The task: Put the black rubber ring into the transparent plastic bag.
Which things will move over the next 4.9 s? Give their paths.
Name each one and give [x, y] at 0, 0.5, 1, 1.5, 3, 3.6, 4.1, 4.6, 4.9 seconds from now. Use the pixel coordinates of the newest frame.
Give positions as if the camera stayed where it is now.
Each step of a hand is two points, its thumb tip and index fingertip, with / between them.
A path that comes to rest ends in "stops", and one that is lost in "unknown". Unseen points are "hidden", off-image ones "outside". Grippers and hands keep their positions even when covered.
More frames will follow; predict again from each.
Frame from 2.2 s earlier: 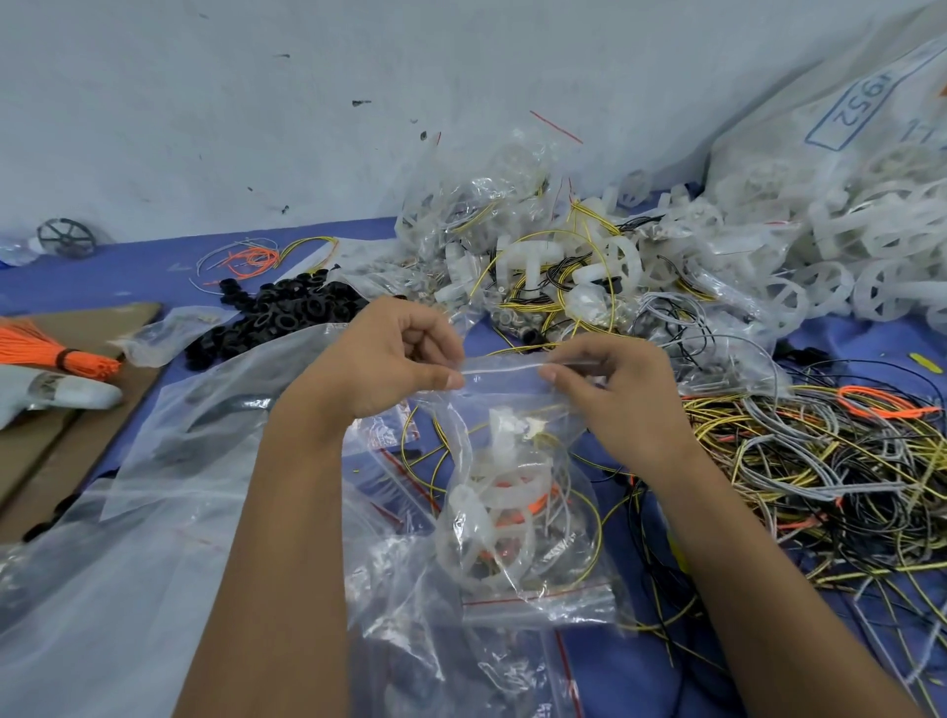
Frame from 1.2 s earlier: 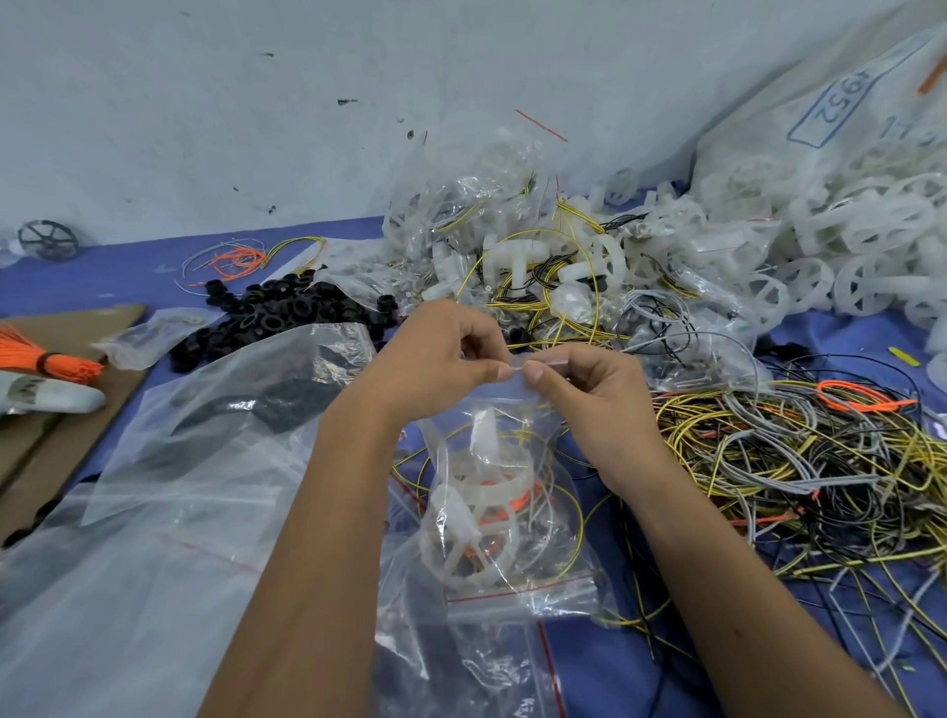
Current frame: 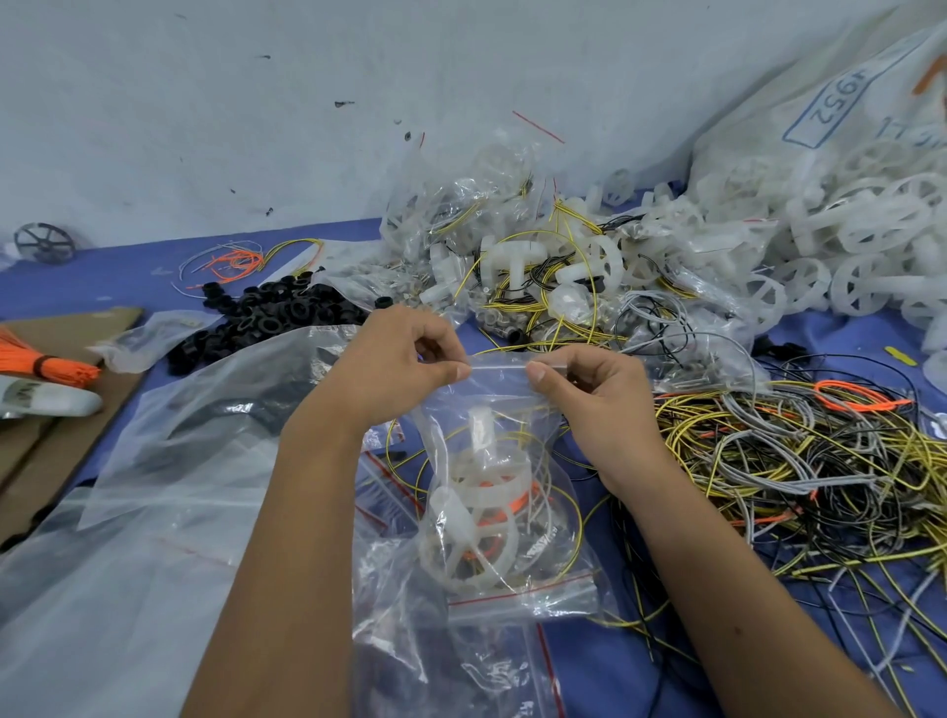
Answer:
clear zip bag of white wheels and wires: [500, 493] [499, 492] [499, 491] [499, 488] [486, 420] [482, 114] [458, 187] stops
clear zip bag with red seal: [453, 659] [453, 659] [453, 659] [453, 659] [453, 659] [453, 659] [453, 659] [450, 670] [456, 532]
left hand: [462, 373]/[462, 373] [455, 370]/[455, 371] [452, 367]/[450, 371] [440, 362]/[436, 361] [435, 342]/[449, 371] [356, 259]/[379, 266] [384, 272]/[402, 296] [345, 267]/[372, 289] [478, 367]/[463, 392]
right hand: [530, 363]/[527, 370] [537, 362]/[534, 365] [540, 359]/[537, 360] [548, 354]/[546, 355] [490, 401]/[482, 392] [470, 123]/[476, 144] [459, 397]/[469, 416] [440, 596]/[466, 540] [473, 424]/[475, 419]

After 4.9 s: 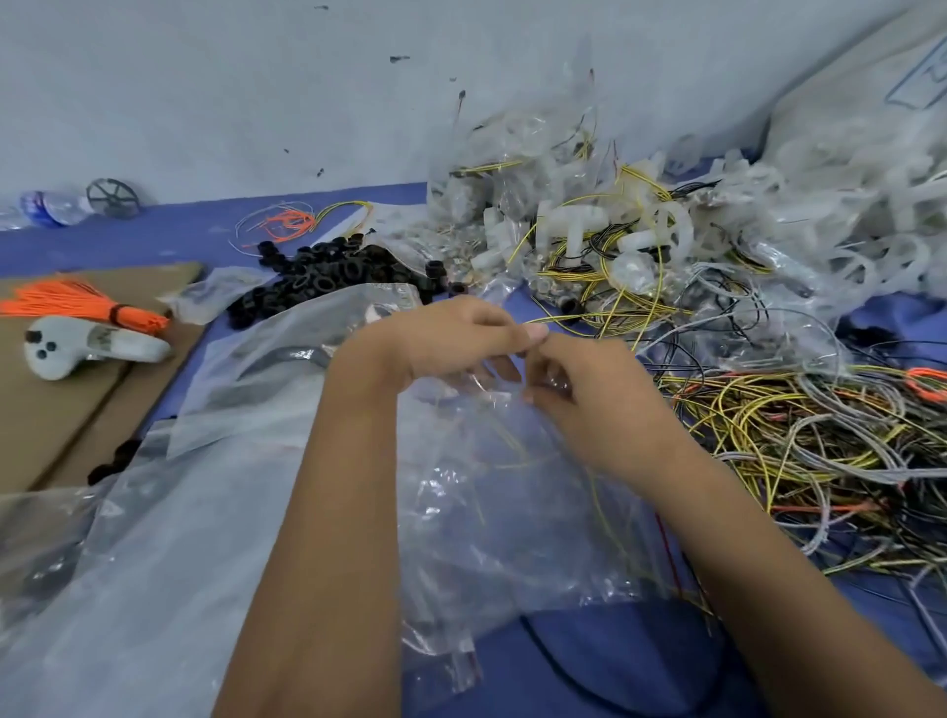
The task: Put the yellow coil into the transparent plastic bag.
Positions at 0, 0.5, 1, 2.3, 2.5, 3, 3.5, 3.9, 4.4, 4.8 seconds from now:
clear zip bag with red seal: [511, 496] [525, 464] [519, 453] [491, 486] [487, 476] [478, 471] [475, 466] [480, 472] [503, 458] [502, 441]
left hand: [539, 335]/[520, 359] [485, 375]/[473, 374] [417, 450]/[405, 445] [529, 395]/[506, 392] [481, 370]/[477, 372] [490, 368]/[473, 368] [489, 373]/[480, 377] [508, 369]/[499, 371] [567, 378]/[559, 375] [556, 363]/[555, 361]
right hand: [529, 393]/[533, 387] [563, 392]/[582, 375] [601, 347]/[617, 373] [514, 432]/[557, 293] [503, 453]/[529, 317] [576, 307]/[560, 307] [585, 311]/[581, 313] [536, 396]/[537, 394] [550, 423]/[539, 403] [531, 398]/[508, 384]

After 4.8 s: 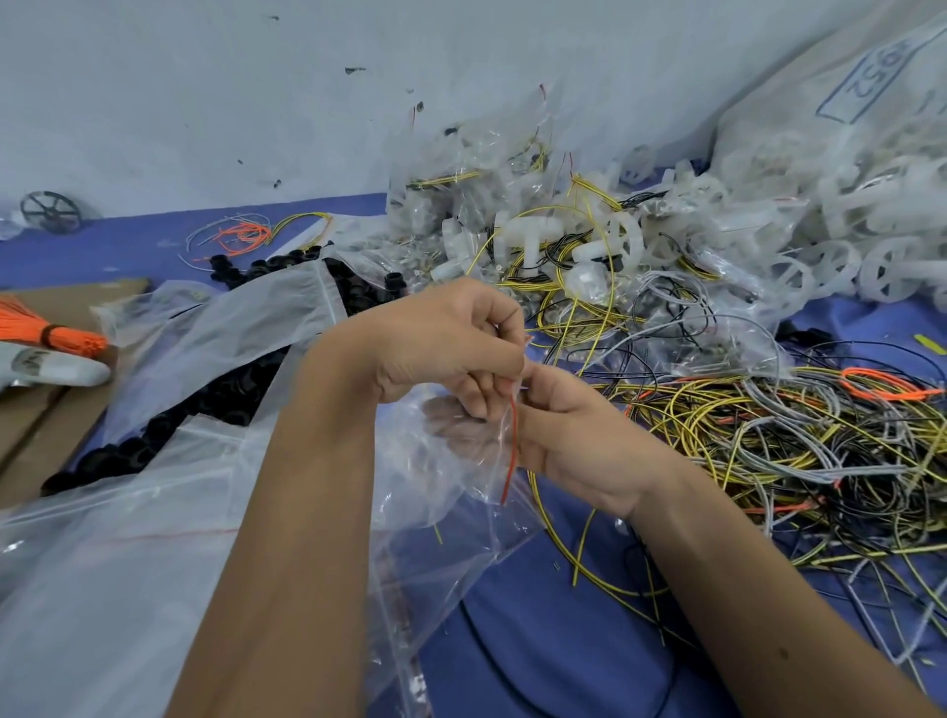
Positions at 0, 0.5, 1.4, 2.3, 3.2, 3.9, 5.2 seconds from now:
clear zip bag with red seal: [429, 462] [425, 468] [481, 475] [518, 469] [456, 467] [453, 468] [454, 459]
small packet of metal hardware: hidden hidden hidden [769, 292] [584, 365] [545, 393] [566, 355]
left hand: [507, 374]/[505, 372] [487, 370]/[478, 368] [543, 367]/[543, 363] [585, 385]/[588, 382] [508, 384]/[507, 377] [501, 390]/[502, 377] [493, 377]/[486, 391]
right hand: [484, 410]/[459, 397] [486, 421]/[490, 432] [545, 391]/[562, 408] [750, 292]/[777, 296] [602, 348]/[600, 340] [517, 427]/[524, 385] [571, 344]/[571, 342]

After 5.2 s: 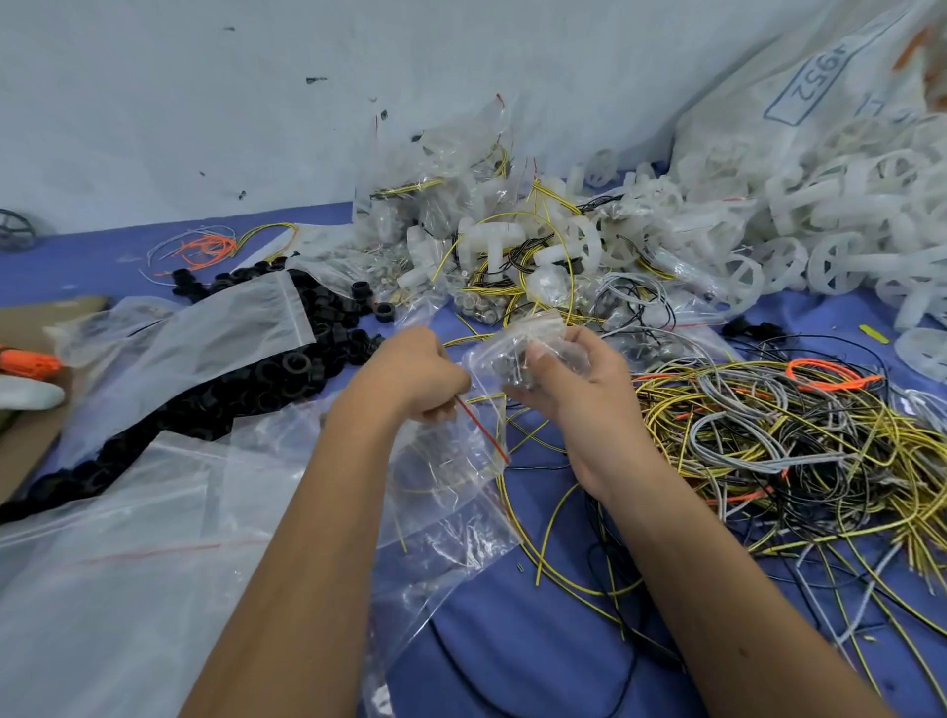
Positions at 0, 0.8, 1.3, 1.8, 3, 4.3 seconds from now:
clear zip bag with red seal: [422, 466] [417, 462] [498, 466] [522, 474] [476, 479] [432, 441]
black rubber ring: hidden hidden hidden [343, 511] [320, 523] [296, 493]
small packet of metal hardware: [525, 358] [494, 408] [471, 453] [446, 501] [392, 480] hidden
left hand: [458, 382]/[451, 397] [494, 358]/[482, 356] [648, 411]/[633, 400] [470, 342]/[463, 348] [341, 410]/[337, 419] [373, 337]/[383, 339]
right hand: [529, 347]/[530, 345] [474, 408]/[459, 408] unknown

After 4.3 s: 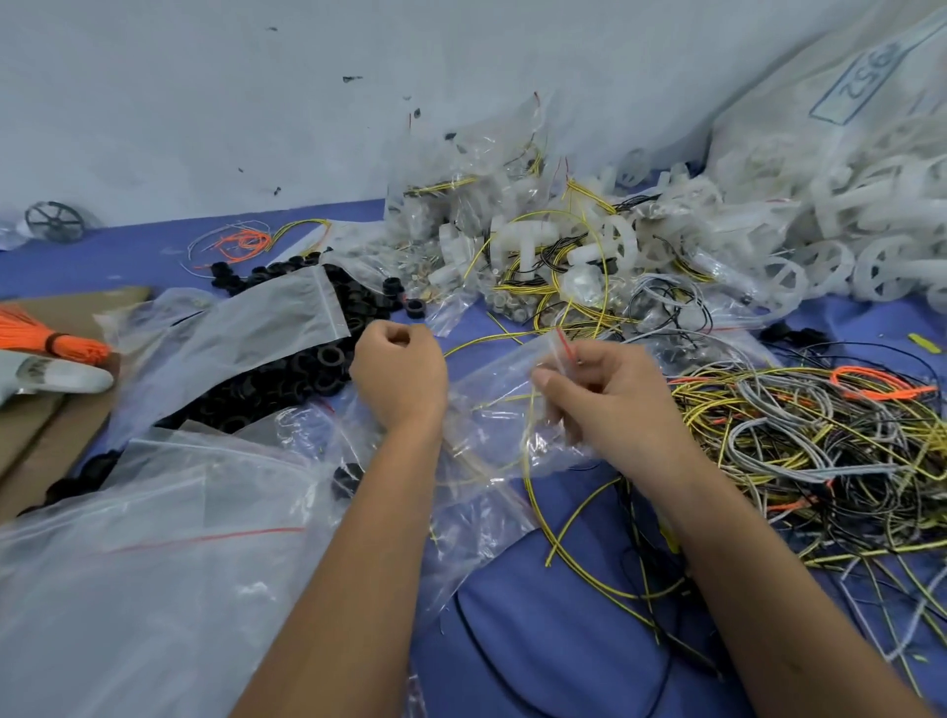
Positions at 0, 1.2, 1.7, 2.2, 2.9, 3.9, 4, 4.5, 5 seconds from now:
clear zip bag with red seal: [466, 437] [446, 446] [417, 453] [416, 453] [417, 448] [412, 452] [414, 453] [410, 458] [435, 463]
yellow wire coil: [573, 311] [590, 303] [573, 318] [586, 356] [613, 320] [602, 309] stops
black wire coil: hidden hidden hidden [604, 279] hidden [575, 281] [579, 274] [606, 322] [570, 359]
left hand: [407, 333]/[417, 335] [548, 366]/[522, 384] [493, 354]/[457, 376] [557, 364]/[558, 333] [541, 351]/[538, 368] [523, 359]/[508, 350] [522, 354]/[507, 352] [515, 382]/[502, 386] [504, 378]/[501, 380]
right hand: [535, 371]/[536, 381] [609, 310]/[607, 295] [633, 343]/[614, 319] [599, 378]/[611, 376] [584, 253]/[572, 255] [580, 288]/[566, 278] [573, 279]/[568, 267] [603, 304]/[612, 313] [556, 346]/[571, 367]

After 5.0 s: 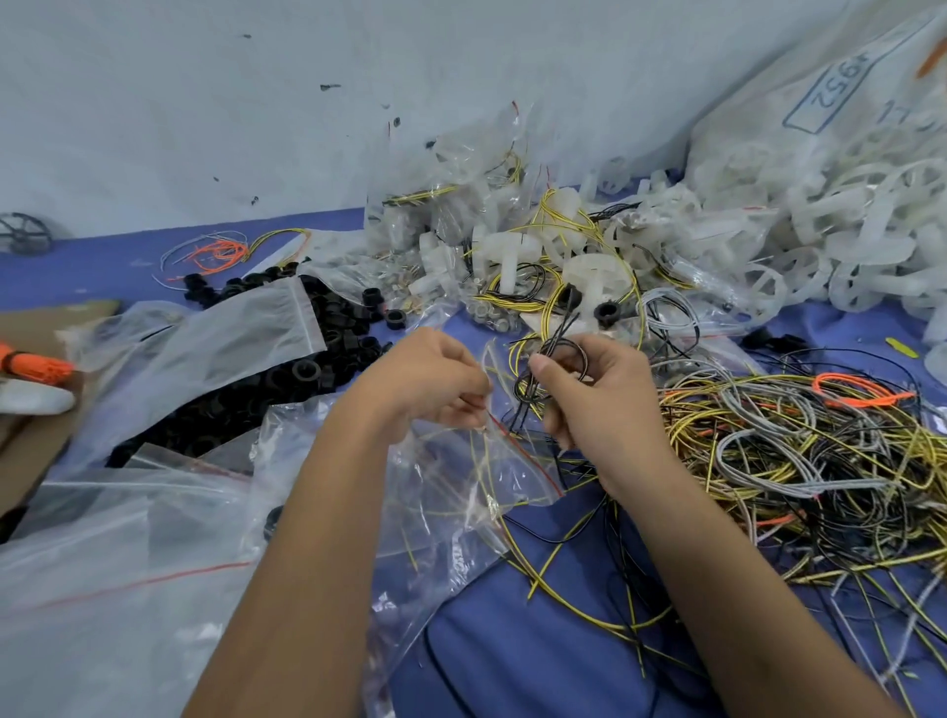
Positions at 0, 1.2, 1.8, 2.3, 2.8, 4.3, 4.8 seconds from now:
clear zip bag with red seal: [414, 481] [422, 465] [422, 475] [428, 477] [467, 492] [426, 476] [413, 482]
black wire coil: [552, 370] [491, 448] [473, 450] [451, 447] hidden hidden [420, 482]
left hand: [485, 391]/[482, 393] [376, 302]/[370, 336] [517, 375]/[506, 400] [526, 391]/[522, 411] [578, 372]/[570, 381] [365, 414]/[355, 419] [352, 409]/[351, 411]
right hand: [537, 357]/[553, 379] [470, 425]/[466, 412] [489, 405]/[484, 399] [467, 439]/[464, 419] unknown

